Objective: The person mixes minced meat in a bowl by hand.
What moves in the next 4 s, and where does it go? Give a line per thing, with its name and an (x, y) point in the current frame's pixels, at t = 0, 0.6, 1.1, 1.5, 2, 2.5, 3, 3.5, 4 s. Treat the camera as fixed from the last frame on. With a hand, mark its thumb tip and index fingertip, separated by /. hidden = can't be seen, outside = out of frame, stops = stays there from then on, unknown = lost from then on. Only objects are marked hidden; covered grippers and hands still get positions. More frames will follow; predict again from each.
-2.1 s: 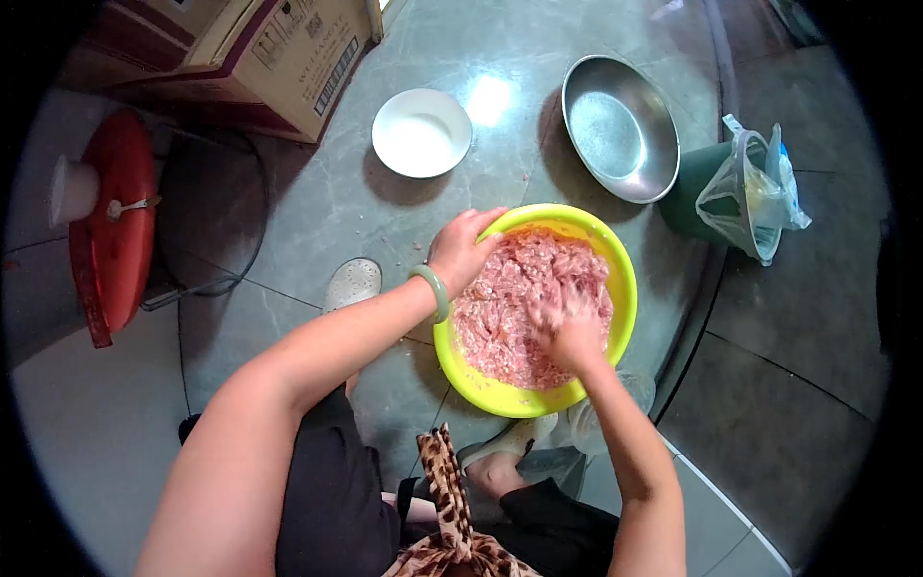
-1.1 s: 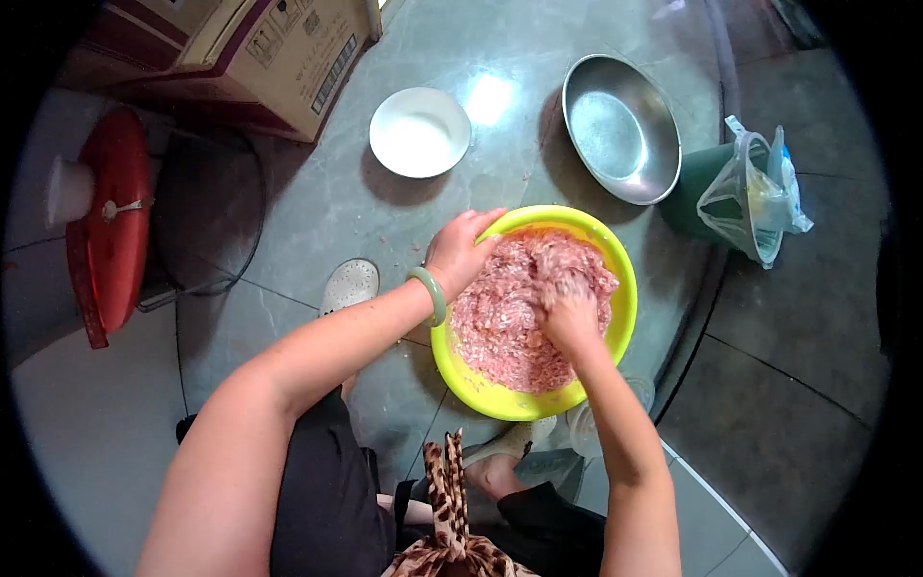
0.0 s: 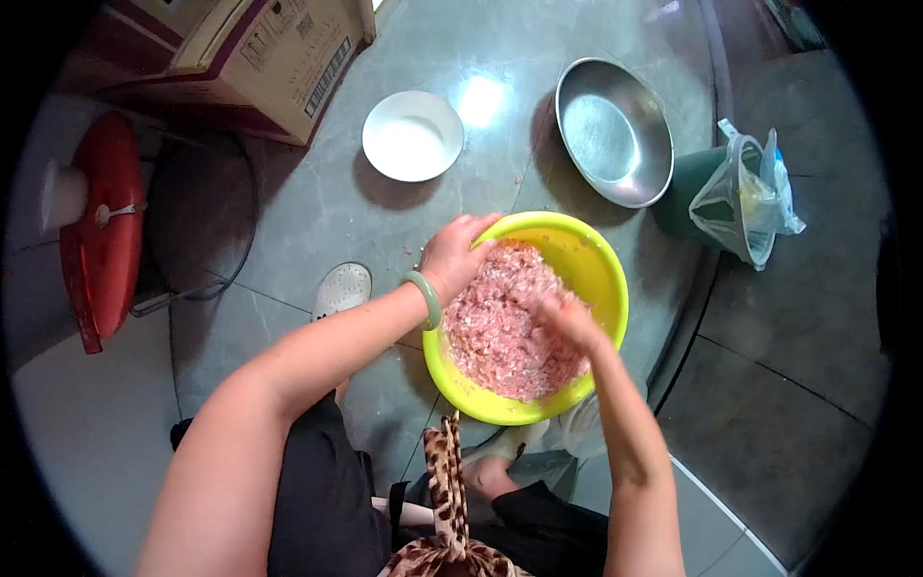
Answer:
right hand: (524, 279)/(525, 275) (520, 319)/(525, 295) (533, 299)/(527, 266) (491, 304)/(494, 286) (477, 293)/(476, 281) (461, 311)/(452, 282) (464, 338)/(455, 311) (451, 342)/(452, 326) (473, 343)/(473, 320)

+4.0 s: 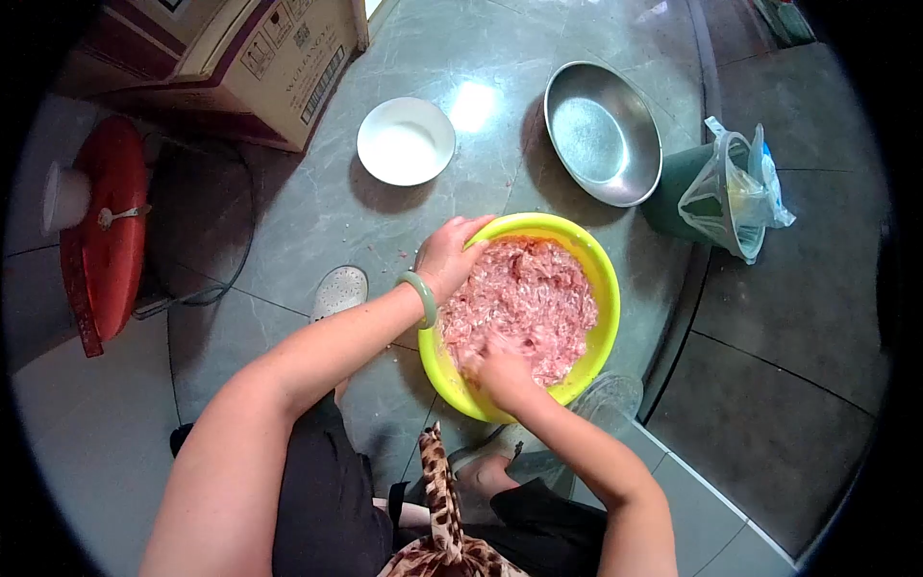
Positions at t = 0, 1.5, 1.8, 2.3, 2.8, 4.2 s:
right hand: (469, 342)/(468, 320) (475, 279)/(467, 248) (491, 341)/(495, 330) (490, 340)/(482, 314) (489, 348)/(481, 315) (523, 263)/(502, 268)

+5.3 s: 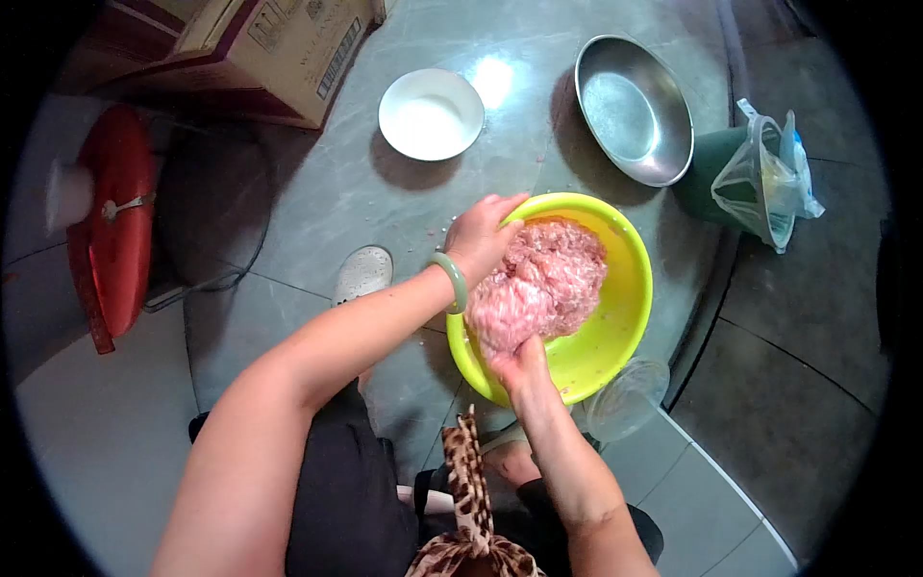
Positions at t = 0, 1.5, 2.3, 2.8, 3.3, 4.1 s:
right hand: (507, 284)/(486, 271) (538, 295)/(555, 266) (487, 325)/(488, 315) (487, 344)/(487, 337) (500, 349)/(503, 340) (541, 242)/(542, 231)

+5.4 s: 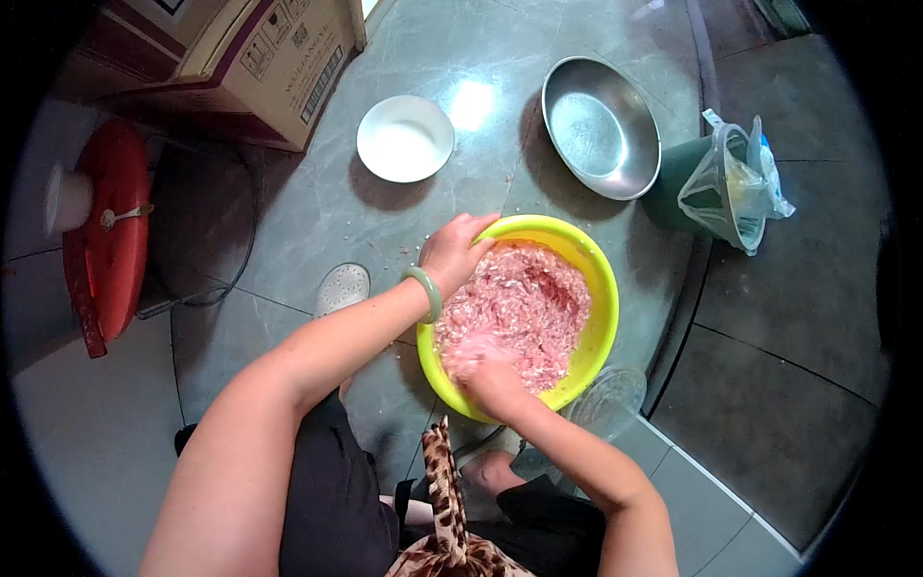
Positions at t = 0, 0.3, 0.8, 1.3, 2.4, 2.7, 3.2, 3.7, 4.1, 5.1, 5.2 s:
right hand: (456, 363)/(456, 355) (504, 306)/(510, 287) (512, 295)/(511, 270) (506, 296)/(508, 273) (492, 242)/(497, 240) (474, 330)/(468, 305) (483, 345)/(492, 312) (475, 346)/(479, 313) (508, 296)/(516, 267) (513, 267)/(516, 241) (508, 308)/(512, 281)

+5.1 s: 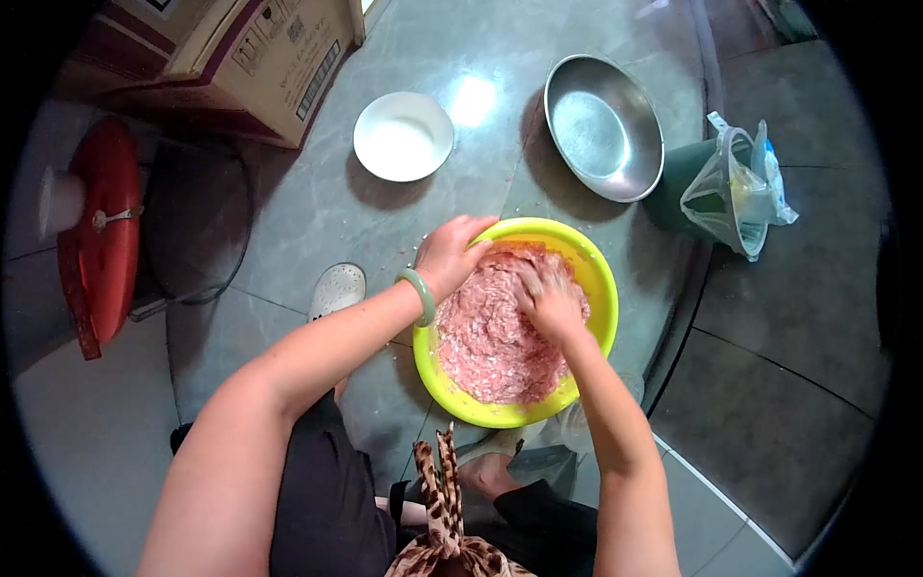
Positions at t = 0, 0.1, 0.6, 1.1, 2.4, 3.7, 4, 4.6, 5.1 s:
pink minced meat: (509, 325) (509, 325) (507, 325) (499, 317) (506, 301) (507, 317) (507, 314) stops
right hand: (512, 270)/(515, 244) (506, 311)/(511, 284) (549, 272)/(552, 267) (534, 278)/(496, 280) (558, 290)/(536, 270) (472, 364)/(481, 369) (497, 292)/(499, 270) (509, 315)/(519, 291) (511, 287)/(520, 264)

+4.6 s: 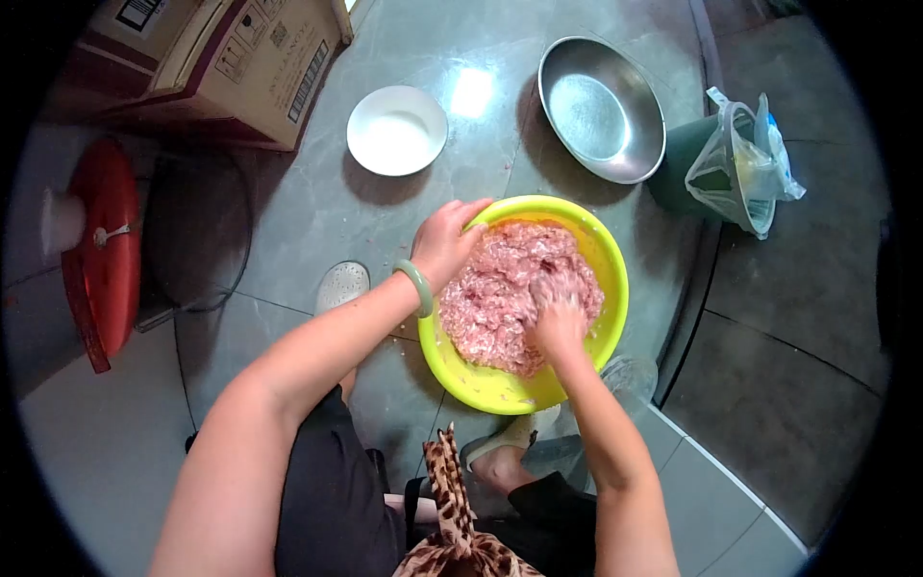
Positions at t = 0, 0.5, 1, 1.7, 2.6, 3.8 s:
right hand: (517, 303)/(526, 278) (517, 275)/(525, 251) (510, 271)/(513, 251) (482, 344)/(482, 322) (512, 290)/(517, 266) (471, 345)/(468, 320)

